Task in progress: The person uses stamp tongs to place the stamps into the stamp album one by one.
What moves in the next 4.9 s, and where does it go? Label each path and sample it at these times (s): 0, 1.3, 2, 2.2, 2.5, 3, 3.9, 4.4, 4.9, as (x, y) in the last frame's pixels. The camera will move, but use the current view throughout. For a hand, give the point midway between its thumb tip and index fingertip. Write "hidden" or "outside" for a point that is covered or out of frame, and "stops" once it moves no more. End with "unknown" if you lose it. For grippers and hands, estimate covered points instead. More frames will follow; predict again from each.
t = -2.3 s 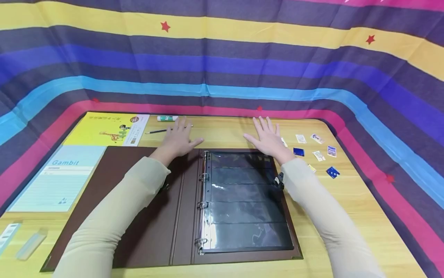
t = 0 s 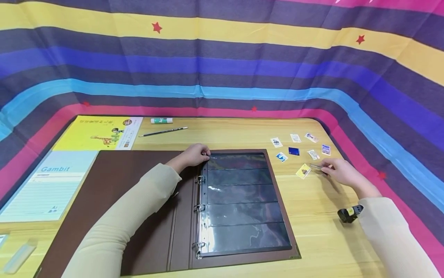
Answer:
metal stamp tongs: (319, 168) (311, 159) (254, 143) (243, 140) (236, 139) (233, 151) (231, 153) (243, 145) (282, 146)
yellow stamp: (303, 171) (297, 166) (240, 151) (230, 146) (223, 145) (221, 159) stops
right hand: (322, 169) (315, 158) (257, 142) (246, 139) (238, 139) (236, 151) (234, 153) (244, 145) (284, 147)

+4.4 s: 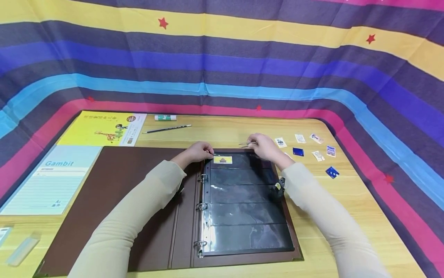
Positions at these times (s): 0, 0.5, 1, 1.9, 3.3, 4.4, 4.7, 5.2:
metal stamp tongs: (247, 144) (287, 147) (298, 159) (293, 160) (297, 160) (296, 164) (297, 157) (267, 143)
light blue and white stamp: (286, 157) (286, 157) (286, 158) (288, 167) (292, 166) (291, 171) (288, 166) (257, 150)
right hand: (248, 145) (289, 148) (303, 160) (294, 161) (300, 160) (300, 163) (300, 157) (271, 143)

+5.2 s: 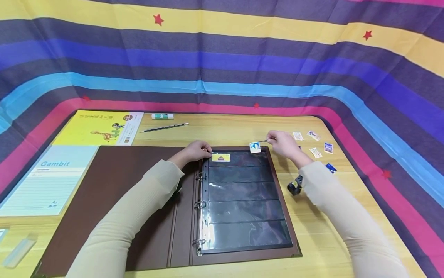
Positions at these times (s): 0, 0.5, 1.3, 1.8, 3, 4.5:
metal stamp tongs: (265, 141) (245, 141) (248, 149) (248, 150) (307, 152) (304, 153)
light blue and white stamp: (255, 148) (236, 147) (239, 156) stops
right hand: (269, 140) (248, 141) (249, 147) (250, 148) (311, 152) (308, 154)

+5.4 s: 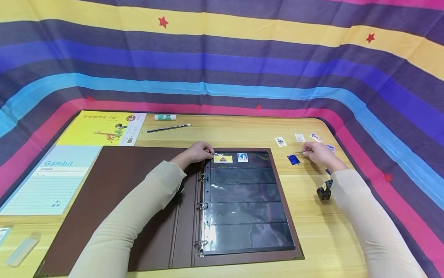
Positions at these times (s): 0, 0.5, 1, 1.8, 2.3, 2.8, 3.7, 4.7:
metal stamp tongs: (301, 152) (299, 152) (275, 139) (266, 150) (265, 150) (266, 152) (296, 155) (340, 177)
plain dark blue stamp: (293, 160) (292, 159) (265, 145) (257, 156) stops
left hand: (212, 156) (211, 156) (212, 156) (212, 155) (212, 156) (212, 156) (213, 168) (212, 169)
right hand: (305, 153) (305, 152) (280, 139) (269, 150) (270, 149) (271, 151) (298, 157) (345, 180)

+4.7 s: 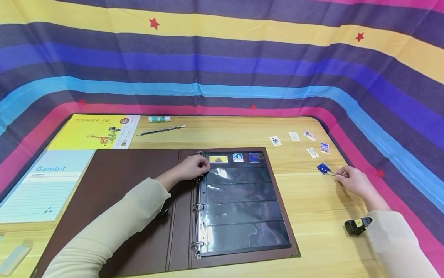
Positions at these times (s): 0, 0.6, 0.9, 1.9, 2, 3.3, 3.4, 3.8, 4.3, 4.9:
metal stamp tongs: (334, 175) (324, 167) (319, 162) (295, 155) (288, 156) (229, 164) (230, 166) (229, 164) (227, 166) (266, 144)
dark blue stamp with white spots: (323, 168) (314, 170) (313, 170) (286, 163) (279, 163) (220, 171) (220, 172) (220, 173) stops
right hand: (339, 177) (328, 169) (323, 164) (299, 156) (291, 156) (233, 165) (234, 166) (231, 164) (229, 166) (267, 145)

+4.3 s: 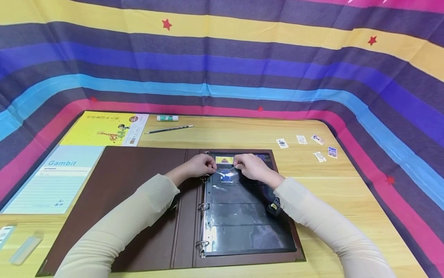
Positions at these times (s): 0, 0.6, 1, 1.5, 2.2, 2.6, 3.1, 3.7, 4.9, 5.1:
metal stamp tongs: (233, 167) (273, 146) (291, 147) (296, 155) (294, 151) (292, 149) (254, 154) (248, 163) stops
white stamp with dark picture: (282, 143) (283, 144) (284, 144) (286, 154) (287, 156) (282, 155) (245, 162) (239, 170) (243, 175) (243, 175)
right hand: (236, 167) (274, 147) (294, 150) (298, 157) (299, 151) (296, 150) (258, 155) (250, 163) stops

